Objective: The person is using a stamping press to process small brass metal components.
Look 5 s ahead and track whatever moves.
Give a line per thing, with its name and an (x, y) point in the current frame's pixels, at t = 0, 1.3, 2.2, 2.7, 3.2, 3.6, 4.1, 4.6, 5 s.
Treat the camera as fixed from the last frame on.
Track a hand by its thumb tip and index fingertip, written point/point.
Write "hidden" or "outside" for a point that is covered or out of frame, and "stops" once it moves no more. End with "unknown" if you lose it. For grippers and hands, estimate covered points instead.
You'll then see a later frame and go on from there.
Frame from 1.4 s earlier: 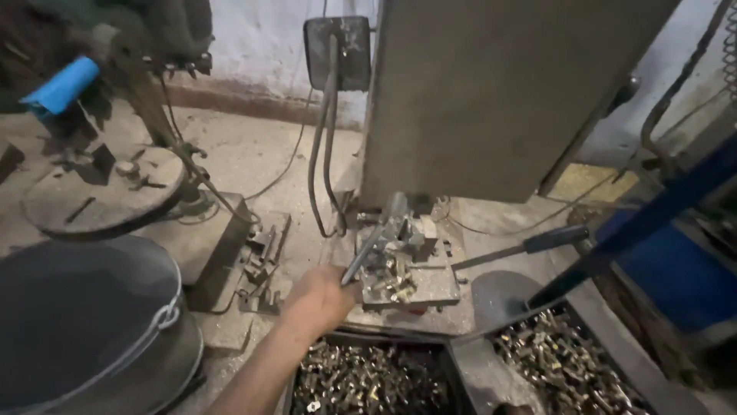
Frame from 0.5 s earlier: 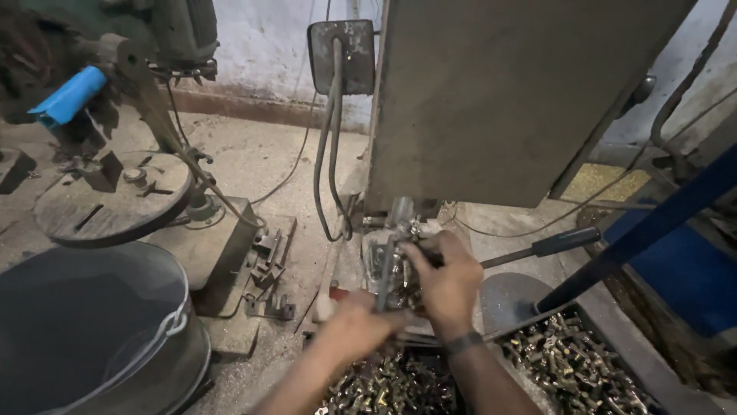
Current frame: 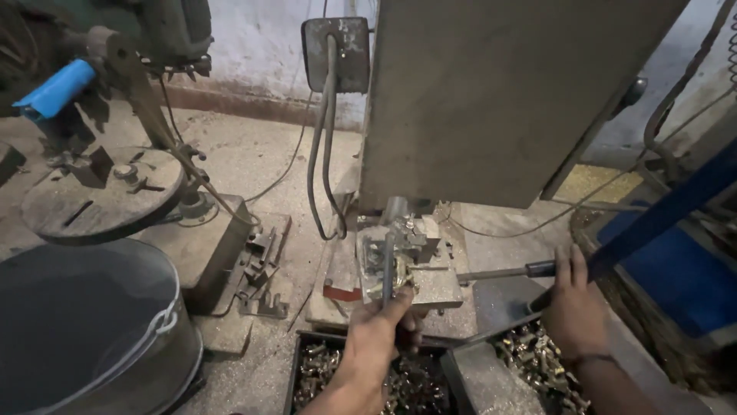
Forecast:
steel clamp lever rod: (387, 290) (361, 285) (355, 267) (354, 268) (353, 268) (354, 267) (389, 294) stops
press lever with black grip: (524, 271) (528, 255) (528, 255) (528, 255) (528, 255) (528, 255) (528, 255) (524, 270) (523, 287)
small brass component: hidden hidden hidden hidden hidden (459, 302) (412, 230) stops
left hand: (406, 296)/(408, 323) (383, 289)/(362, 246) (363, 285)/(355, 268) (362, 281)/(355, 267) (361, 282)/(356, 271) (365, 283)/(354, 264) (414, 302)/(411, 311) (404, 286)/(408, 308) (403, 287)/(410, 310)
right hand: (560, 303)/(560, 248) (405, 316)/(410, 264) unknown

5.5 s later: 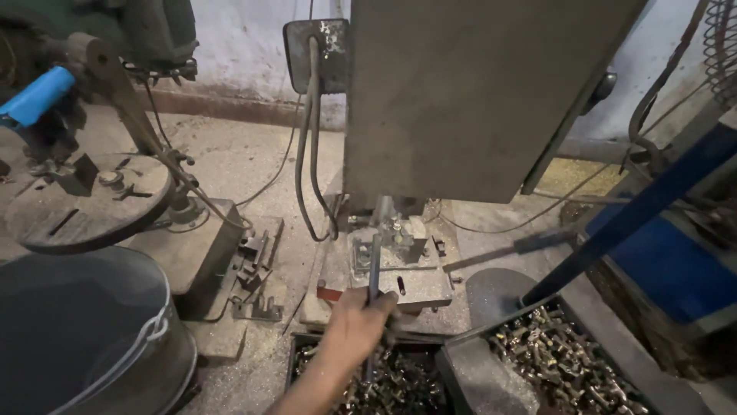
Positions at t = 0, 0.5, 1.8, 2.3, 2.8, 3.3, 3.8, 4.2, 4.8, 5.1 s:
steel clamp lever rod: (373, 288) (336, 274) (373, 289) (371, 286) (364, 286) (331, 275) (337, 276) (372, 289) stops
press lever with black grip: (511, 250) (511, 250) (510, 274) (508, 270) (506, 249) (506, 249) (506, 249) (501, 248) (507, 276) (507, 268)
left hand: (387, 303)/(392, 314) (348, 286)/(336, 285) (392, 287)/(397, 310) (390, 287)/(395, 307) (379, 294)/(376, 312) (341, 289)/(333, 291) (352, 289)/(341, 293) (391, 293)/(400, 314) (388, 287)/(395, 305) (388, 287)/(394, 308)

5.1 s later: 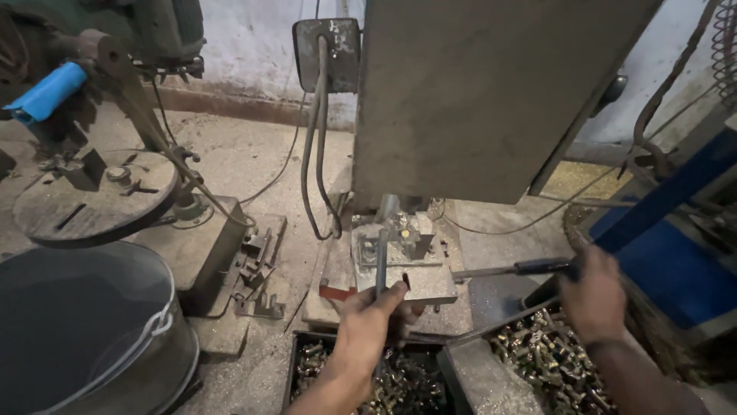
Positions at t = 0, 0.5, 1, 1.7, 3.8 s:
steel clamp lever rod: (380, 286) (370, 292) (337, 277) (365, 284) (334, 275)
press lever with black grip: (516, 269) (505, 257) stops
small brass component: hidden hidden hidden (402, 230) (366, 304)
left hand: (397, 287)/(402, 307) (380, 302)/(376, 310) (351, 289)/(336, 289) (378, 303)/(363, 313) (348, 287)/(338, 284)

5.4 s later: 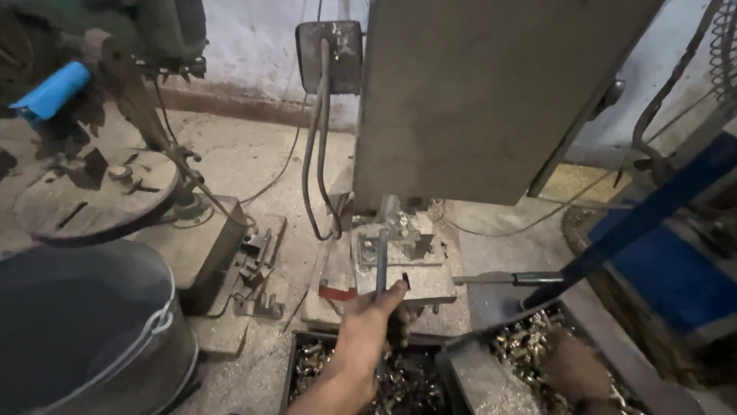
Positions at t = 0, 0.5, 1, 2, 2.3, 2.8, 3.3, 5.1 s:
steel clamp lever rod: (381, 287) (378, 291) (340, 275) (361, 286) (365, 287) (381, 293) (380, 285) (349, 275)
press lever with black grip: (515, 279) (515, 279) (515, 279) (512, 248) (517, 248) (517, 252) (517, 277) (518, 251)
left hand: (398, 289)/(404, 310) (394, 296)/(397, 322) (353, 292)/(344, 291) (379, 285)/(377, 305) (375, 281)/(380, 295) (398, 292)/(402, 322) (396, 284)/(399, 313) (363, 286)/(358, 304)

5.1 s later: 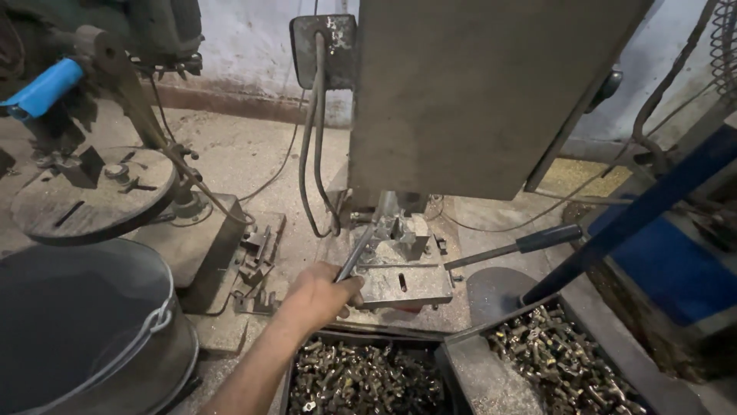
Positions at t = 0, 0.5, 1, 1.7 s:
steel clamp lever rod: (344, 272) (341, 272) (345, 275) (376, 284)
press lever with black grip: (514, 248) (514, 248) (514, 248) (516, 263)
left hand: (358, 282)/(354, 300) (357, 280)/(353, 298) (358, 283)/(350, 300) (394, 288)/(400, 313)

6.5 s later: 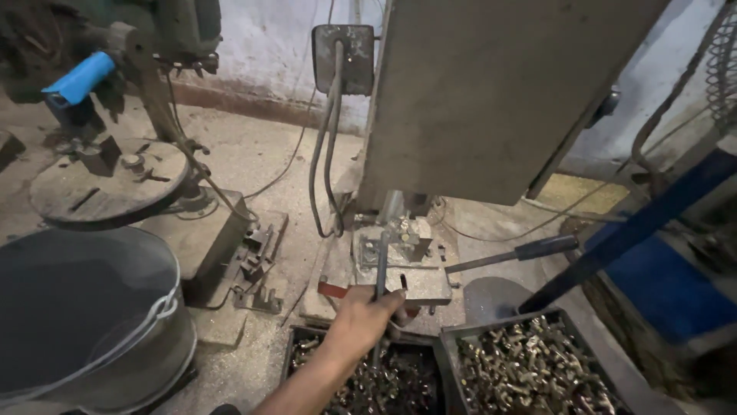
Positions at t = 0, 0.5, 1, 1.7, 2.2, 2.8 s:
steel clamp lever rod: (380, 286) (346, 270) (348, 272) (353, 281) (384, 288) (384, 288)
press lever with black grip: (512, 255) (512, 255) (512, 255) (512, 255) (517, 263) (517, 293)
left hand: (397, 298)/(399, 319) (355, 281)/(342, 278) (357, 286)/(346, 279) (370, 288)/(355, 287) (403, 290)/(406, 315) (402, 287)/(406, 310)

